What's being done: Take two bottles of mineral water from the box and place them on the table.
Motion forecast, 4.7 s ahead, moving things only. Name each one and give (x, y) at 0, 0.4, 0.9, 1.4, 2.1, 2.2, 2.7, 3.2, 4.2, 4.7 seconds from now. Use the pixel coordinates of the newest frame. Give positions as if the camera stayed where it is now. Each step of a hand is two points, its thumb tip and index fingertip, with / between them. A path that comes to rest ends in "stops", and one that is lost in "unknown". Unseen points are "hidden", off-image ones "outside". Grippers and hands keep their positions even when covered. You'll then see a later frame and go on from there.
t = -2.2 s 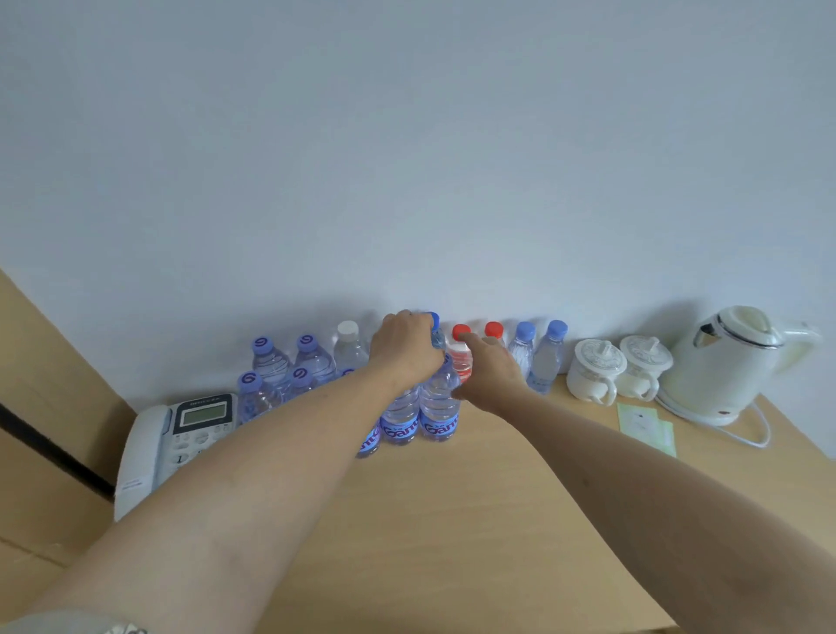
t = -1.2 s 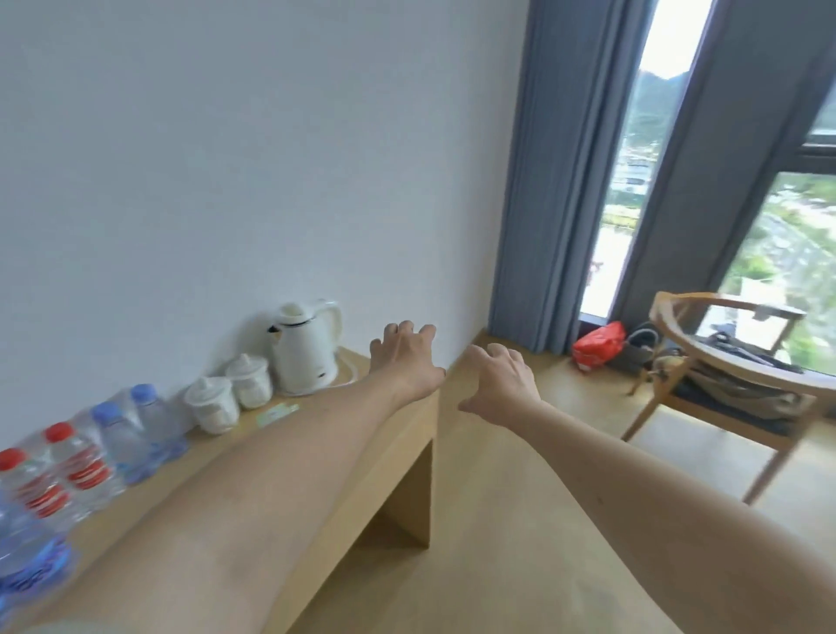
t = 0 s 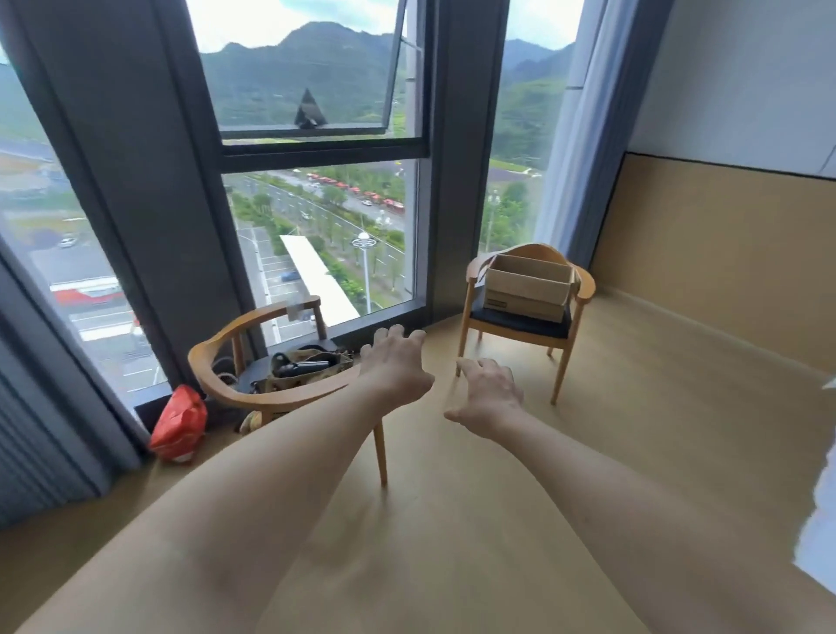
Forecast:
clear water bottle with blue label and colorful emblem: hidden hidden hidden hidden hidden hidden (506, 268) (495, 286) (508, 277) (517, 250)
clear water bottle with blue Ganten label: hidden hidden hidden hidden hidden hidden (536, 277) (533, 298) (536, 280) (535, 252)
left hand: (430, 374)/(421, 334) (481, 328)/(478, 302) (512, 267)/(510, 257) (510, 250)/(509, 241) (519, 250)/(516, 245) (517, 253)/(514, 249) (515, 267)/(505, 265) (509, 288)/(497, 284) (518, 274)/(513, 277) (528, 248)/(525, 248)
right hand: (440, 408)/(459, 358) (483, 342)/(500, 314) (513, 279)/(526, 261) (522, 259)/(534, 250) (529, 259)/(540, 254) (530, 261)/(540, 259) (527, 278)/(533, 282) (532, 293)/(548, 302) (530, 274)/(541, 282) (534, 248)/(534, 247)

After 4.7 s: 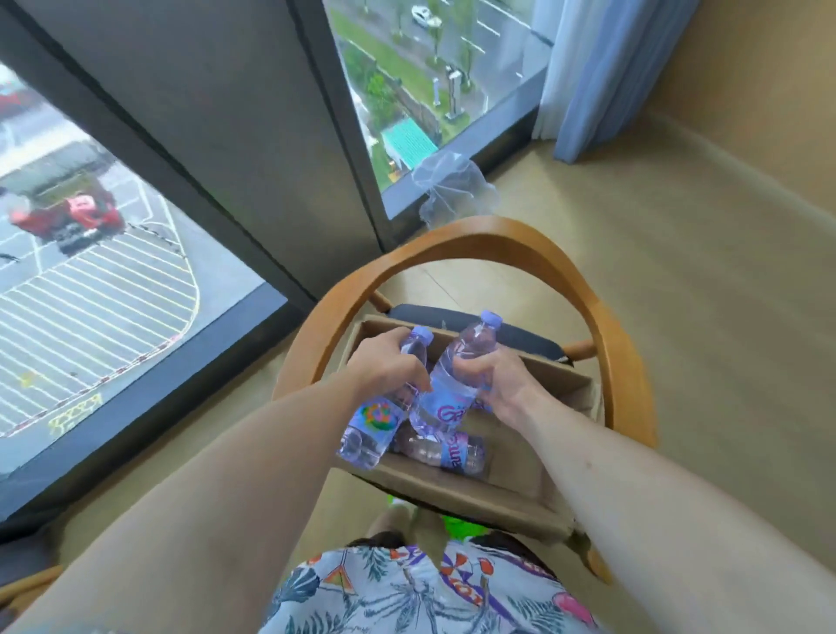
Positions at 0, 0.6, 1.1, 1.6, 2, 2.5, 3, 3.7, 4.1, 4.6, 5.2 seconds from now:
clear water bottle with blue label and colorful emblem: (385, 401) outside outside hidden hidden hidden hidden hidden hidden hidden hidden
clear water bottle with blue Ganten label: (456, 376) (177, 506) outside hidden hidden hidden hidden hidden hidden hidden hidden
left hand: (428, 387)/(425, 351) (114, 554)/(58, 517) outside unknown
right hand: (452, 366)/(456, 348) (102, 443)/(149, 459) outside unknown

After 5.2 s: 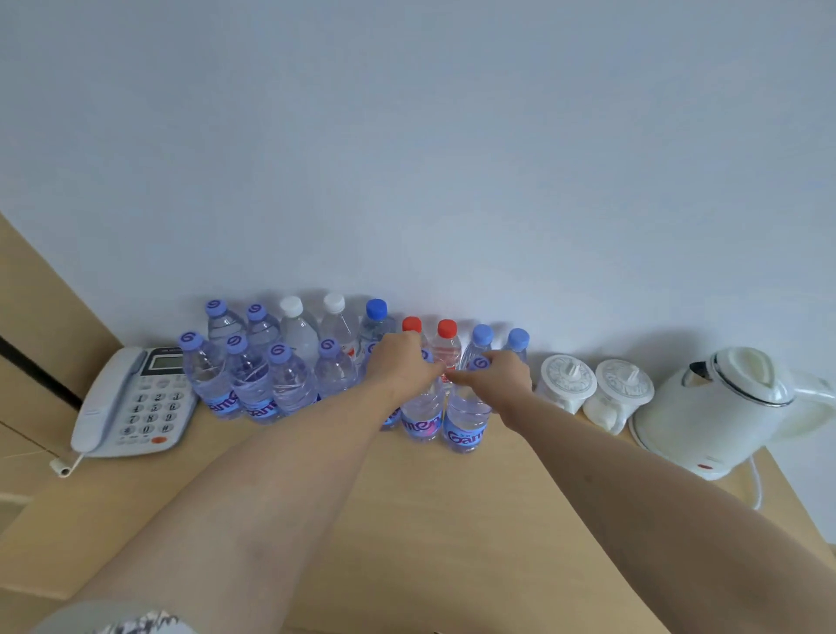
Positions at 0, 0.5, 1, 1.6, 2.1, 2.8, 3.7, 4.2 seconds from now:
left hand: (435, 362)/(415, 363) (440, 345)/(426, 352) (441, 343)/(422, 348) (436, 347)/(419, 354) (445, 346)/(427, 347) (660, 490)/(643, 444) unknown
right hand: (443, 370)/(477, 381) (453, 363)/(475, 369) (452, 364)/(470, 366) (460, 373)/(468, 364) (458, 369)/(473, 351) (695, 565)/(761, 507) unknown

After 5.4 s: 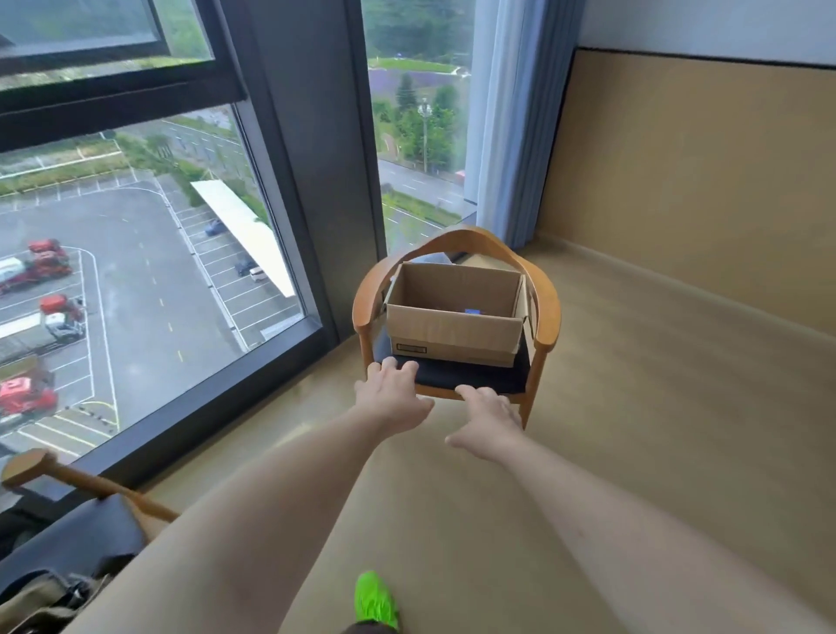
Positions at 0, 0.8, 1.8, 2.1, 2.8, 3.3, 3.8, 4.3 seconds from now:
clear water bottle with blue and pink label: hidden (429, 271) (433, 320) (432, 324) (427, 297) (396, 236) (305, 194) (216, 278)
clear water bottle with blue label and barcode: hidden (465, 272) (480, 306) (481, 308) (475, 288) (441, 231) (356, 178) (267, 229)
left hand: (431, 397)/(415, 370) (430, 274)/(422, 266) (442, 324)/(425, 316) (441, 327)/(428, 321) (443, 294)/(433, 295) (420, 224)/(409, 224) (329, 169)/(303, 177) (230, 224)/(180, 255)
right hand: (444, 436)/(457, 384) (452, 293)/(468, 277) (475, 304)/(481, 322) (474, 308)/(478, 317) (474, 289)/(470, 294) (432, 222)/(435, 235) (341, 171)/(342, 179) (245, 225)/(233, 242)

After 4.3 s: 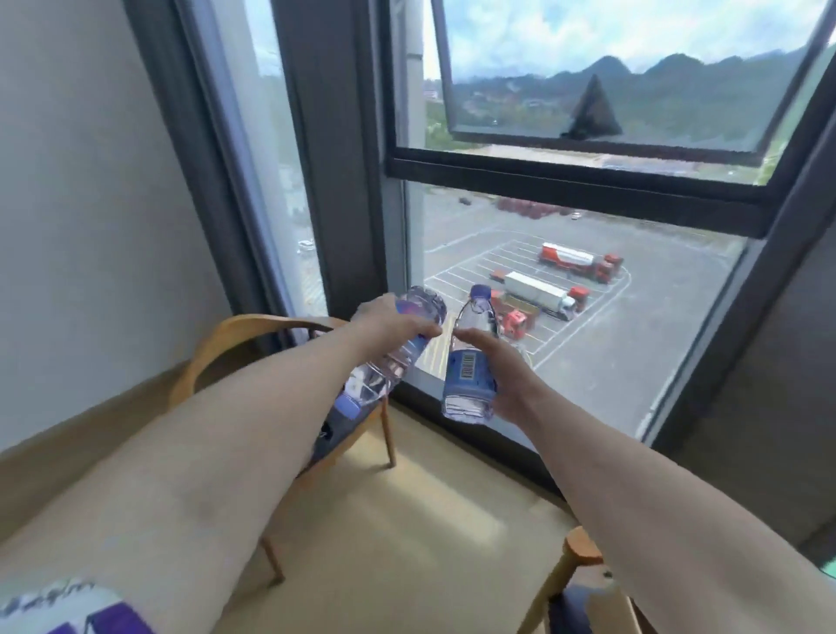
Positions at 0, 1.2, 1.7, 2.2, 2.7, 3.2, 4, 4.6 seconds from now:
clear water bottle with blue and pink label: (391, 350) outside hidden outside outside outside outside outside
clear water bottle with blue label and barcode: (472, 357) outside outside outside outside outside outside outside
left hand: (442, 327)/(410, 317) outside outside outside outside outside outside outside
right hand: (453, 337)/(454, 341) outside outside outside outside outside outside outside

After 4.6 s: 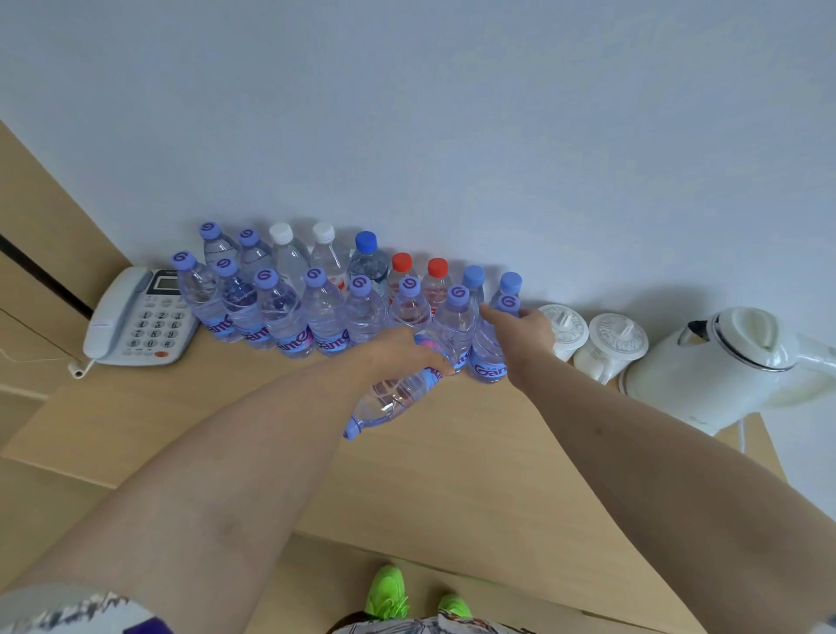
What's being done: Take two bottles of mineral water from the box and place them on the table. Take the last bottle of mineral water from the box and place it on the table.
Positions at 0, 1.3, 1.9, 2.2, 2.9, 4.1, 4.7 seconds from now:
clear water bottle with blue and pink label: (400, 384) (271, 408) (131, 391) (123, 385) (126, 351) (118, 329) (127, 307)
left hand: (454, 367)/(423, 350) (314, 405)/(304, 398) (157, 410)/(159, 367) (165, 394)/(140, 365) (139, 356)/(160, 330) (168, 303)/(172, 280) (310, 442)/(346, 393)
right hand: (482, 306)/(496, 316) (361, 395)/(367, 376) (236, 385)/(257, 365) (227, 374)/(249, 359) (204, 349)/(224, 350) (213, 336)/(236, 330) (336, 490)/(397, 457)

